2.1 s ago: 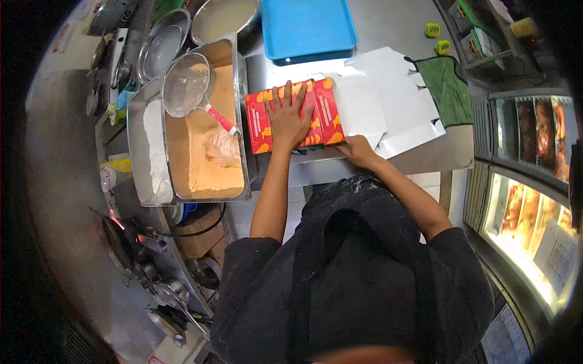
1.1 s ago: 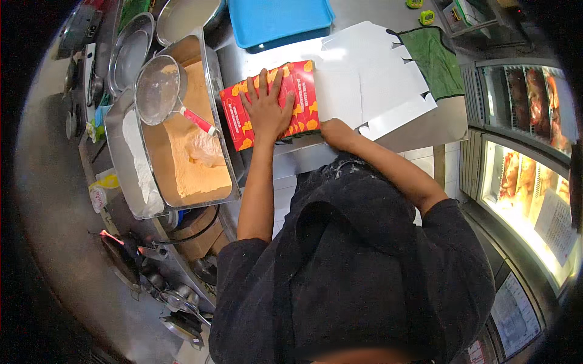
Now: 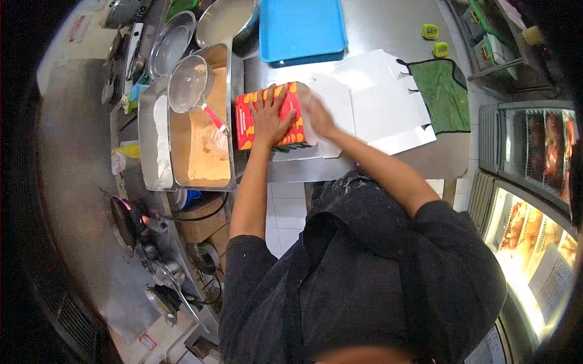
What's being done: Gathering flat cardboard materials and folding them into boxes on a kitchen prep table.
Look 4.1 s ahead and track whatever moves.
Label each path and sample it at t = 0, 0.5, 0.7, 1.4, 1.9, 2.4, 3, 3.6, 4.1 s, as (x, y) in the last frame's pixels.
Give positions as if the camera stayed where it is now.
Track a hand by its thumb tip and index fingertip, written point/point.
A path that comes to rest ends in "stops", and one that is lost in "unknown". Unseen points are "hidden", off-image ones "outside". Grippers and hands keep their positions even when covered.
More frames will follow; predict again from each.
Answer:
cardboard box blank, white with red and green print: (386, 102) (386, 102) (386, 102) (386, 102) (386, 102) (383, 110) (391, 117) (383, 116) (385, 106)
left hand: (296, 112)/(286, 87) (302, 139)/(276, 106) unknown
right hand: (300, 105)/(303, 93) (388, 119)/(405, 101) (411, 122)/(431, 109) (420, 121)/(428, 113) (417, 122)/(426, 110) (415, 124)/(426, 114) (404, 140)/(407, 135) (422, 148)/(429, 140) (421, 149)/(430, 144)

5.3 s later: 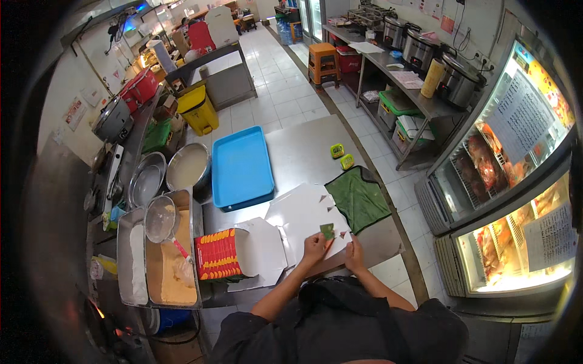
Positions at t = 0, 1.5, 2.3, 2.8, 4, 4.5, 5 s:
cardboard box blank, white with red and green print: (308, 223) (275, 224) (297, 244) (295, 260) (259, 358) outside (253, 361)
left hand: (323, 233)/(328, 238) (291, 237)/(305, 238) (294, 264)/(281, 243) (298, 270)/(288, 252) outside outside outside
right hand: (348, 242)/(345, 234) (313, 257)/(306, 240) (319, 237)/(324, 233) (308, 261)/(308, 260) (267, 355)/(263, 348) outside/(262, 361) outside/(273, 363)

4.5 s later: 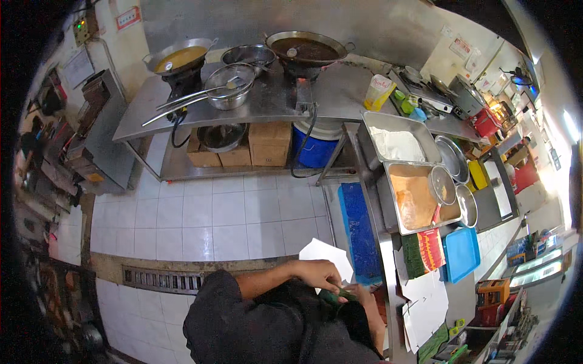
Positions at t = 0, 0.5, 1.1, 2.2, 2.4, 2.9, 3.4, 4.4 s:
cardboard box blank, white with red and green print: (337, 282) (366, 288) (393, 316) (418, 267) (416, 277) (412, 283) (408, 280) hidden
left hand: (333, 297)/(333, 295) (354, 278)/(356, 272) (377, 323)/(401, 307) (428, 260)/(437, 251) (427, 264)/(437, 254) (429, 267)/(438, 258) (426, 264)/(436, 254) (402, 271)/(414, 252)
right hand: (345, 299)/(349, 291) (373, 303)/(372, 311) (397, 322)/(391, 326) (399, 283)/(406, 278) (396, 287)/(401, 284) (392, 286)/(394, 284) (420, 280)/(423, 274) (416, 324)/(422, 339)

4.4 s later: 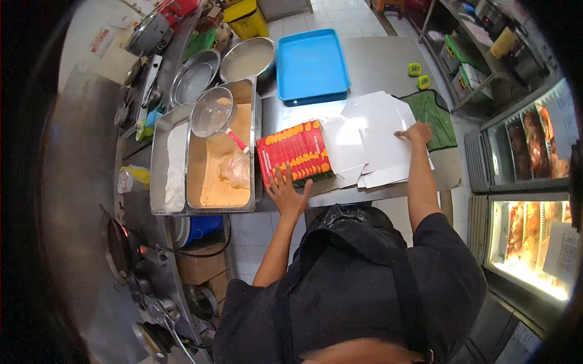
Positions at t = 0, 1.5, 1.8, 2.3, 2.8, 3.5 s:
stack of red printed folded boxes: (295, 155) hidden hidden hidden hidden (388, 20)
stack of flat white cardboard blanks: (387, 138) (395, 161) (431, 172) (496, 123) (485, 88) (415, 11)
right hand: (397, 137)/(421, 126) (414, 175)/(412, 170) (450, 185)/(440, 173) (504, 150)/(498, 143) (497, 113)/(493, 111) (424, 26)/(423, 28)

